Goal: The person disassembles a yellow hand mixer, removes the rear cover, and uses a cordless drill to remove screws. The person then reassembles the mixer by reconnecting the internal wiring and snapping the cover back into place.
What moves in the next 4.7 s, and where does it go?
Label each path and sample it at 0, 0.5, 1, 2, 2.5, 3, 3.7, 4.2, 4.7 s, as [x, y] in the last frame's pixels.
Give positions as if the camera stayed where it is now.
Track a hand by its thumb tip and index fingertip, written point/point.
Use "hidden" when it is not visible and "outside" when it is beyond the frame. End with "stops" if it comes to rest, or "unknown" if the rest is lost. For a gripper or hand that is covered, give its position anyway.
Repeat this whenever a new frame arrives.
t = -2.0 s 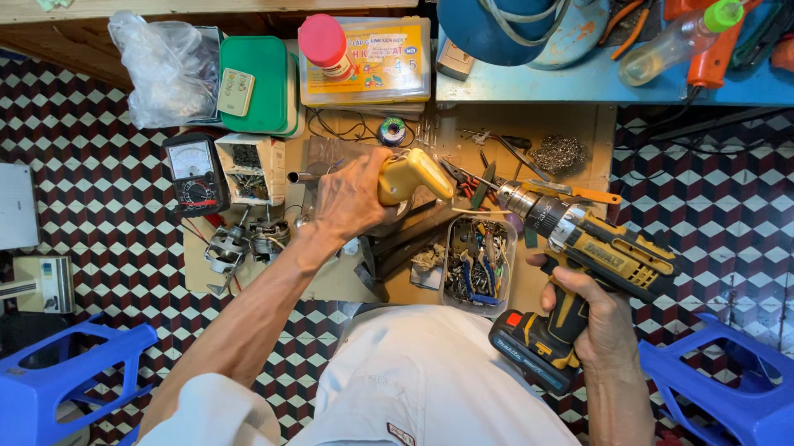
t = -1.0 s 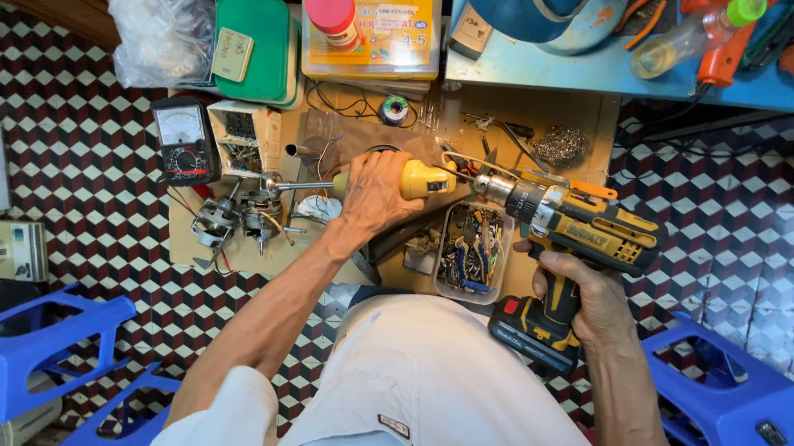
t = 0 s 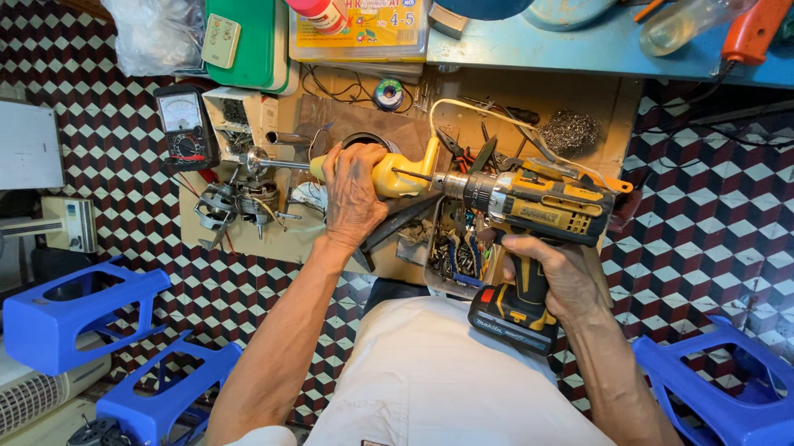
yellow and black cordless drill: [533, 208] [532, 207] [532, 202] [530, 201] [530, 200] [531, 201] [530, 204] [651, 239] [565, 207]
left hand: [394, 195]/[382, 152] [384, 190]/[379, 151] [392, 190]/[378, 153] [402, 192]/[379, 154] [383, 189]/[386, 149] [379, 188]/[385, 152] [396, 193]/[389, 156] [399, 195]/[399, 157] [396, 193]/[397, 155]
right hand: [510, 241]/[502, 223] [508, 239]/[501, 227] [510, 237]/[503, 221] [511, 223]/[502, 215] [513, 222]/[504, 215] [515, 223]/[508, 213] [517, 224]/[509, 214] [619, 246]/[612, 226] [554, 218]/[544, 208]

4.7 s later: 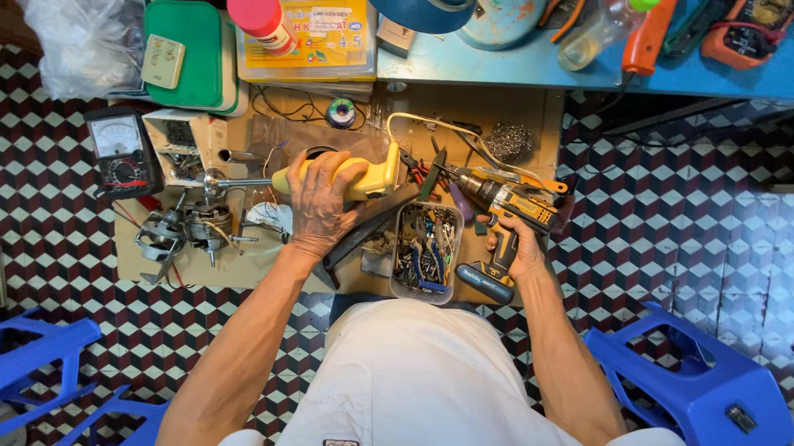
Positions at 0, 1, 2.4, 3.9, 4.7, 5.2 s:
yellow hand mixer: [329, 180] [324, 184] [325, 183] [336, 194] [351, 197] [357, 204]
yellow and black cordless drill: [512, 207] [460, 190] stops
yellow mixer rear cover: [393, 165] [387, 175] [391, 167] [368, 173] [378, 177] [387, 181]
left hand: [360, 202]/[361, 164] [370, 209]/[354, 165] [366, 203]/[350, 157] [360, 218]/[340, 172] [372, 214]/[347, 194] [376, 217]/[354, 187]
right hand: [503, 218]/[494, 211] [366, 181]/[371, 172] [467, 35]/[466, 57] [375, 199]/[371, 165] [393, 191]/[381, 172] [400, 197]/[389, 171]

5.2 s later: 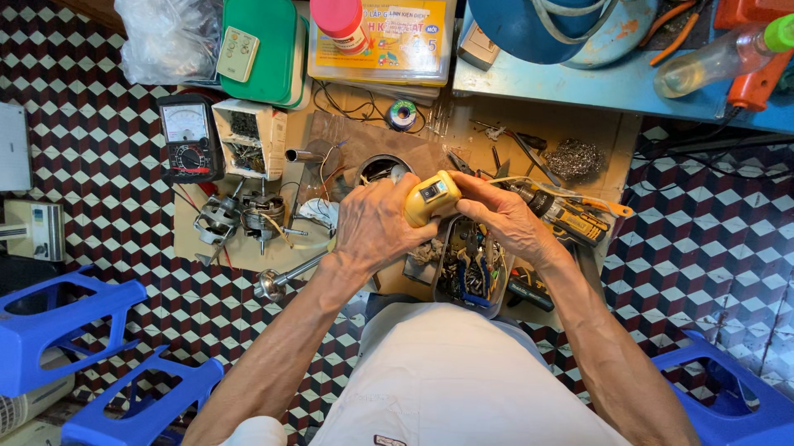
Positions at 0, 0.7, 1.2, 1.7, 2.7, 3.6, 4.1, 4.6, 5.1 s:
yellow hand mixer: [416, 207] [404, 211] [401, 213] [400, 211] [384, 223] [365, 220] [397, 251] [405, 193] [412, 173]
yellow mixer rear cover: [449, 187] [467, 189] [468, 191] [470, 192] [417, 193] [402, 213] [442, 259] [467, 230] [470, 203]
left hand: [434, 223]/[416, 190] [447, 219]/[433, 193] [449, 220]/[435, 193] [447, 223]/[438, 191] [399, 221]/[400, 193] [393, 237]/[382, 201] [409, 287]/[403, 239] [419, 245]/[444, 200] [396, 212]/[357, 170]
right hand: [461, 205]/[450, 175] [459, 197]/[452, 181] [463, 198]/[453, 184] [459, 204]/[454, 186] [457, 219]/[449, 188] [442, 240]/[440, 209] [426, 296]/[425, 245] [434, 251]/[446, 194] [431, 222]/[449, 168]

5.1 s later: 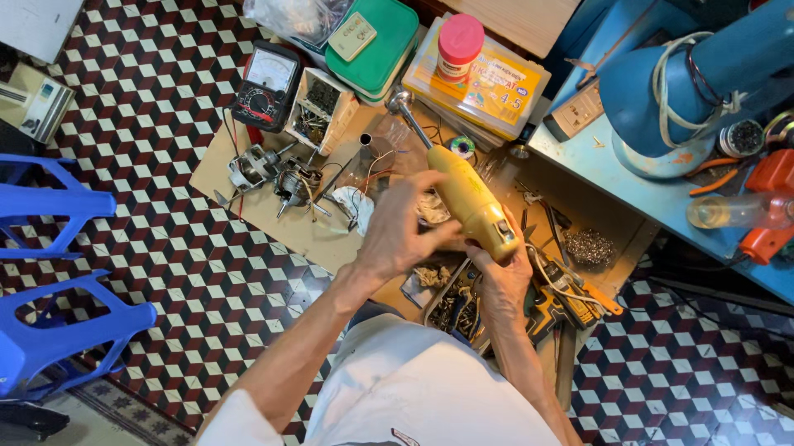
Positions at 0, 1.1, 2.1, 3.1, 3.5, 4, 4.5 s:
yellow hand mixer: [469, 201] [457, 191] [464, 150] [469, 134] [466, 137] [465, 141] [458, 135]
yellow and black cordless drill: [556, 297] [556, 297] [585, 291] [705, 416] [640, 352] [634, 337] [639, 322]
yellow mixer rear cover: [510, 247] [470, 246] [485, 171] [491, 147] [487, 153] [484, 158] [486, 167]
left hand: [451, 227]/[436, 177] [445, 160]/[465, 173] [456, 104]/[484, 120] [441, 100]/[469, 94] [444, 101]/[469, 95] [444, 105]/[468, 104] [444, 104]/[465, 111]
right hand: [471, 249]/[501, 210] [447, 242]/[485, 204] [550, 304]/[562, 304] [637, 415]/[645, 396] [584, 353]/[590, 336] [576, 342]/[583, 321] [581, 333]/[593, 312]

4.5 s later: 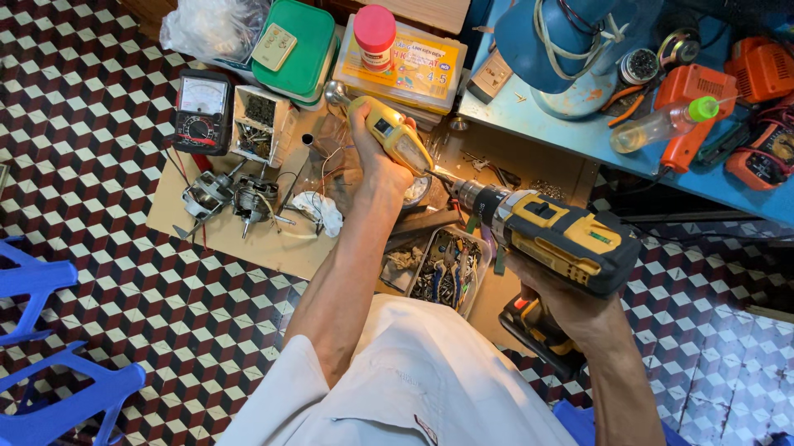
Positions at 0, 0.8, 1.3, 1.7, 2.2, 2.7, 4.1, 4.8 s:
yellow hand mixer: [380, 128] [383, 134] [385, 134] [385, 140] [380, 140] [382, 153] [393, 148] [415, 145]
yellow and black cordless drill: [558, 242] [551, 246] [554, 245] [552, 248] [566, 239] [614, 197] [553, 264] [540, 246]
yellow mixer rear cover: [412, 151] [408, 150] [408, 150] [407, 154] [400, 153] [402, 170] [410, 162] [450, 162]
left hand: [359, 101]/[382, 106] [356, 106]/[384, 112] [357, 110]/[383, 113] [356, 116]/[383, 119] [353, 119]/[379, 122] [361, 122]/[378, 131] [368, 120]/[394, 123] [397, 119]/[413, 127]
right hand: [514, 262]/[521, 243] [507, 262]/[508, 253] [509, 265]/[513, 254] [508, 265]/[513, 254] [522, 257]/[525, 244] [583, 191]/[587, 182] [541, 267]/[529, 260] [449, 186]/[467, 160]

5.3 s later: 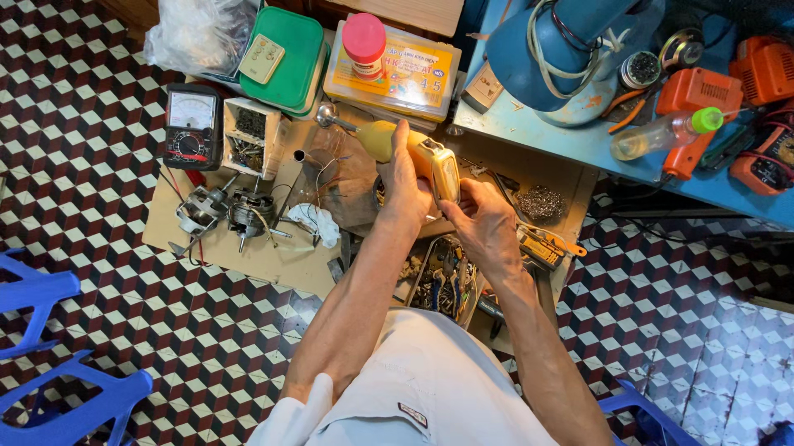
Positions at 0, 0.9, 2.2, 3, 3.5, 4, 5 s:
yellow hand mixer: [399, 149] [399, 146] [397, 156] [403, 161] [411, 166] [417, 169] [418, 170]
yellow mixer rear cover: [447, 177] [449, 191] [471, 206] [488, 212] [478, 197] [484, 200] [486, 185]
left hand: [401, 123]/[399, 134] [409, 139]/[393, 137] [389, 136]/[406, 142] [374, 141]/[410, 141] [384, 142]/[421, 146] [391, 144]/[424, 149] [398, 147]/[420, 153]
right hand: [441, 207]/[452, 186] [431, 201]/[456, 171] [499, 185]/[477, 171] [469, 201]/[470, 200] [459, 184]/[467, 180] [464, 189]/[474, 186] [459, 175]/[475, 163]

